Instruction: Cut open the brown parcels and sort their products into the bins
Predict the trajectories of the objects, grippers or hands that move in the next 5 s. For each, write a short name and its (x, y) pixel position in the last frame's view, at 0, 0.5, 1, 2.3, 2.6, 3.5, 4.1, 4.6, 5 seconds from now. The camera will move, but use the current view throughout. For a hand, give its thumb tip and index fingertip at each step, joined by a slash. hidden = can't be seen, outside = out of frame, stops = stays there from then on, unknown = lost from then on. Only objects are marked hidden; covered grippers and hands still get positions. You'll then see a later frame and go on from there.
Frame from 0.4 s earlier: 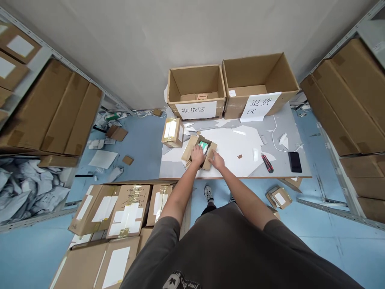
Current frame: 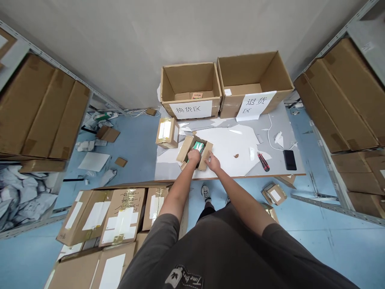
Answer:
green product box: (198, 148) (198, 149) (197, 150) (197, 146) (195, 145) (220, 141) (233, 140) stops
left hand: (198, 153)/(196, 153) (200, 160)/(200, 159) (199, 164)/(198, 162) (199, 157)/(191, 152) (197, 155)/(188, 150) (219, 155)/(217, 142) (231, 152)/(225, 139) (235, 156)/(225, 138) (236, 157)/(226, 138)
right hand: (205, 159)/(209, 150) (206, 160)/(210, 150) (204, 158)/(209, 152) (202, 159)/(205, 154) (203, 158)/(209, 151) (224, 152)/(222, 142) (237, 150)/(236, 140) (237, 151)/(239, 142) (238, 149)/(235, 142)

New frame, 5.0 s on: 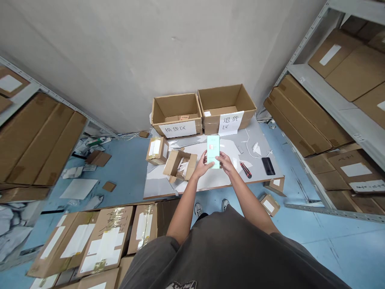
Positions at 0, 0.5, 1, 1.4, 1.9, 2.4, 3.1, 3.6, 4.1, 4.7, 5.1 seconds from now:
right hand: (215, 157)/(214, 151) (216, 155)/(218, 151) (214, 157)/(217, 149) (217, 156)/(218, 150) (214, 158)/(214, 152) (213, 158)/(219, 154) (213, 157)/(221, 154) (216, 159)/(218, 149) (217, 160)/(217, 150) (218, 163)/(217, 150) (217, 165)/(217, 151)

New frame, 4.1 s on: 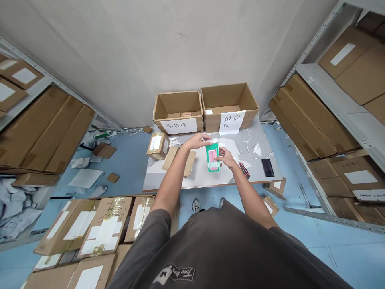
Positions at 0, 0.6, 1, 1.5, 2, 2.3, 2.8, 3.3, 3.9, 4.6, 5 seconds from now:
green product box: (212, 156) (213, 156) (213, 156) (211, 156) (210, 156) (210, 158) (209, 160) (211, 162) stops
left hand: (212, 145)/(212, 142) (210, 131)/(210, 130) (207, 148)/(212, 147) (203, 153)/(208, 148) (211, 162)/(208, 150) (212, 163)/(208, 154) (210, 166)/(208, 156) (209, 167)/(209, 155) (216, 161)/(210, 157) (213, 161)/(207, 155) (210, 155)/(206, 149)
right hand: (213, 158)/(215, 148) (213, 162)/(215, 149) (213, 163)/(215, 149) (213, 164)/(214, 152) (211, 163)/(211, 152) (214, 161)/(212, 152) (214, 157)/(213, 154) (211, 168)/(211, 155) stops

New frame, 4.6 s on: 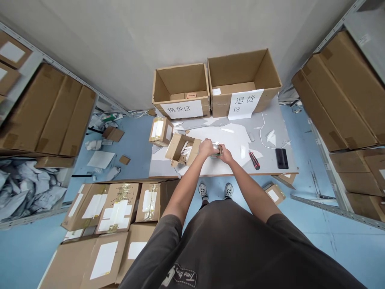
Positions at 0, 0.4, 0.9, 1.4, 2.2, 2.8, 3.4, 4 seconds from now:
green product box: (217, 153) (216, 153) (216, 155) (211, 164) stops
white bottle: (216, 149) (215, 146) (214, 139) (213, 135) (213, 138) stops
left hand: (219, 151)/(213, 144) (216, 146)/(212, 139) (215, 126)/(207, 125) (212, 116)/(201, 121) (218, 127)/(212, 121) (220, 131)/(210, 120) (219, 135)/(208, 115) (218, 137)/(211, 117)

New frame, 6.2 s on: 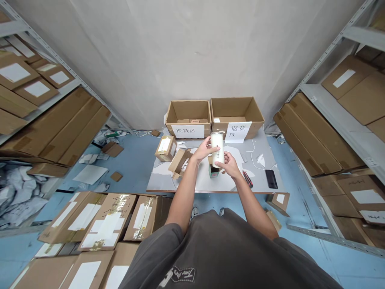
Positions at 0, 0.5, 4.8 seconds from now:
white bottle: (218, 149) (218, 151) (214, 169)
left hand: (221, 149)/(217, 137) (221, 149)/(218, 139) (211, 165)/(209, 160)
right hand: (214, 163)/(219, 152) (215, 165)/(220, 152) (215, 174)/(216, 163)

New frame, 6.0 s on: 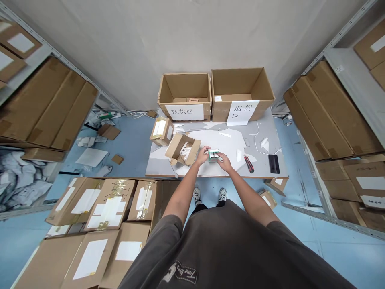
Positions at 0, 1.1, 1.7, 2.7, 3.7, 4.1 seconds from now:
green product box: (213, 155) (213, 155) (213, 154) (232, 83) (224, 97) (218, 96)
left hand: (209, 155)/(212, 149) (209, 159)/(212, 158) (210, 157)/(212, 151) (230, 82)/(235, 73) (223, 99)/(225, 92) (219, 99)/(220, 92)
right hand: (216, 160)/(215, 154) (217, 158)/(214, 156) (216, 159)/(217, 146) (232, 87)/(232, 68) (226, 100)/(223, 90) (229, 100)/(227, 90)

